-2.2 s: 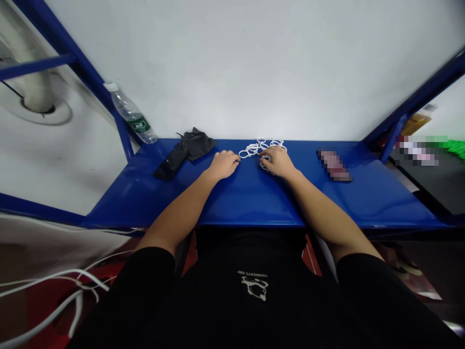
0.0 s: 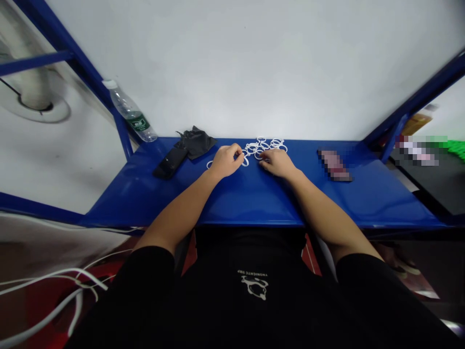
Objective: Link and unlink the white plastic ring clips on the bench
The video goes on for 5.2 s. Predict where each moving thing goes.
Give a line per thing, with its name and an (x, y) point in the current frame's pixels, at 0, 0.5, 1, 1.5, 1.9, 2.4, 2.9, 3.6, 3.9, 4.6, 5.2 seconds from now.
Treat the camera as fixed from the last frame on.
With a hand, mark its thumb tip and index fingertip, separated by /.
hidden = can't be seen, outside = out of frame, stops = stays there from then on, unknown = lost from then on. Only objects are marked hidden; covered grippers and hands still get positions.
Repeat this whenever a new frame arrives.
white plastic ring clip: hidden (260, 159) (256, 165) (257, 165) (257, 163) (252, 160) (253, 166) (248, 171) (248, 171) hidden hidden
left hand: (241, 154)/(241, 156) (234, 163)/(235, 166) (254, 170)/(252, 163) (255, 170)/(251, 170) (252, 168)/(251, 169) (250, 160)/(250, 162) (252, 164)/(251, 167) (245, 168)/(246, 166) (249, 173)/(257, 169) (244, 164)/(250, 161) (249, 163)/(251, 160)
right hand: (261, 161)/(257, 158) (258, 167)/(252, 159) (257, 157)/(251, 154) (259, 154)/(253, 152) (257, 154)/(254, 157) (249, 164)/(251, 163) (252, 167)/(250, 168) (258, 165)/(252, 160) (261, 161)/(255, 156) (257, 163)/(252, 162) (252, 161)/(250, 162)

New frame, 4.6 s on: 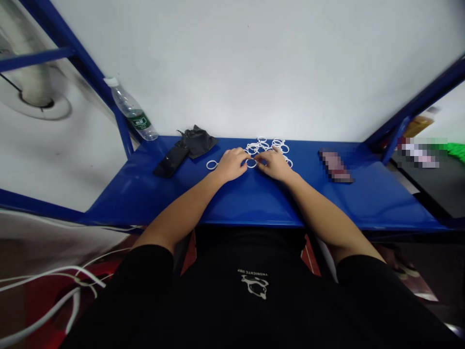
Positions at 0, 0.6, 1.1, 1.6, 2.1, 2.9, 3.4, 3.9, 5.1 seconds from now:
white plastic ring clip: hidden hidden hidden hidden hidden hidden (269, 167) (262, 161) (254, 157)
left hand: (245, 163)/(251, 161) (250, 163)/(252, 160) (249, 165)/(252, 162) (251, 167)/(249, 163) (247, 168)/(251, 170) (251, 161)/(251, 162) (251, 172)/(254, 173) (252, 172)/(252, 171) (252, 157)/(252, 157)
right hand: (258, 163)/(253, 161) (253, 161)/(251, 162) (253, 161)/(255, 164) (254, 167)/(249, 163) (253, 168)/(251, 166) (253, 161)/(251, 163) (268, 161)/(265, 157) (264, 156)/(262, 157) (256, 158)/(253, 156)

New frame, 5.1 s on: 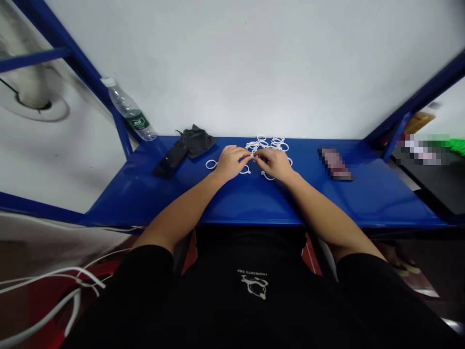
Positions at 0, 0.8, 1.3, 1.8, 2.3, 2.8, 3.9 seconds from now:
white plastic ring clip: (269, 175) (269, 175) (269, 173) (254, 163) (254, 163) (247, 170) hidden
white plastic ring clip: hidden hidden hidden hidden hidden (275, 157) (256, 164)
left hand: (251, 156)/(251, 156) (246, 158)/(248, 159) (251, 169)/(250, 163) (252, 168)/(250, 166) (252, 163)/(251, 166) (253, 175)/(253, 169) (253, 160)/(254, 159)
right hand: (255, 157)/(252, 155) (258, 164)/(255, 163) (265, 172)/(262, 174) (257, 163)/(253, 164) (253, 162)/(254, 164) (272, 151)/(270, 149) (259, 161)/(255, 161)

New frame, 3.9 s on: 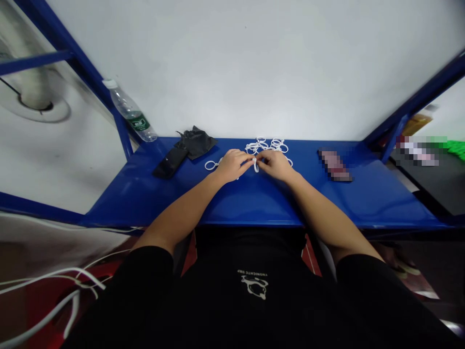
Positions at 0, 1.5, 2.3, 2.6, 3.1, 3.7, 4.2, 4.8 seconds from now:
white plastic ring clip: hidden (272, 157) (253, 160) (254, 162) (250, 166) (251, 173) stops
left hand: (253, 161)/(254, 160) (255, 175)/(254, 177) (251, 159)/(254, 156) (252, 160)/(256, 161) (249, 163)/(252, 164) (252, 164)/(244, 167) (213, 142)/(200, 141) (214, 144)/(200, 142)
right hand: (259, 162)/(255, 162) (274, 160)/(272, 158) (255, 165)/(257, 165) (255, 161)/(256, 163) (275, 151)/(273, 151) (272, 161)/(268, 160) stops

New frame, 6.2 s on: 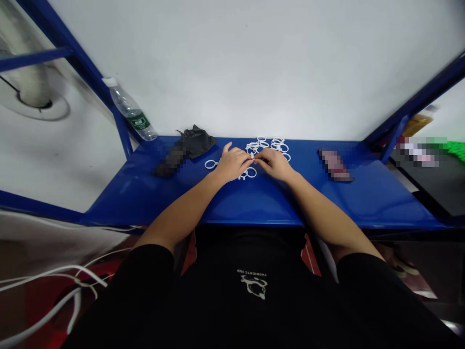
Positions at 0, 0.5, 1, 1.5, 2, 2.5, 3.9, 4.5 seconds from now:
white plastic ring clip: (254, 160) (253, 163) (255, 165) (263, 174) stops
white plastic ring clip: hidden hidden hidden hidden (273, 164) (254, 161) (256, 169) hidden
white plastic ring clip: hidden hidden hidden hidden hidden hidden (271, 154) (257, 159)
right hand: (255, 160)/(253, 162) (254, 163)/(252, 163) (255, 164)/(255, 166) (258, 161)/(256, 160) (274, 161)/(269, 160) (258, 160)/(251, 158) (272, 160)/(266, 154) (263, 160)/(252, 154)

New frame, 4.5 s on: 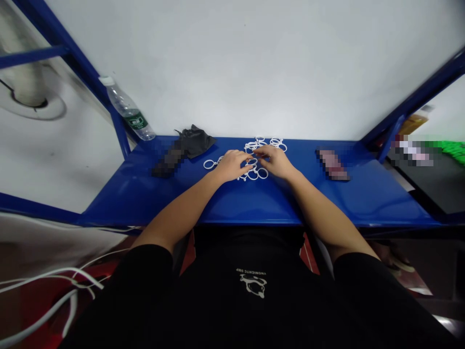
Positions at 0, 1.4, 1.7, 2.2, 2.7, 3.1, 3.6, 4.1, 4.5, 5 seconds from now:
white plastic ring clip: (256, 158) (250, 159) (250, 159) (252, 167) hidden hidden hidden hidden hidden hidden
white plastic ring clip: hidden hidden hidden (265, 159) (257, 157) (252, 160) (252, 159) (252, 163) (250, 164) (259, 165)
right hand: (262, 160)/(251, 154) (253, 160)/(249, 160) (252, 160)/(249, 160) (273, 159)/(266, 155) (259, 159)/(257, 161) (255, 162)/(251, 164) (254, 162)/(253, 164) (255, 162)/(252, 165) (263, 156)/(259, 151) (266, 158)/(261, 153)

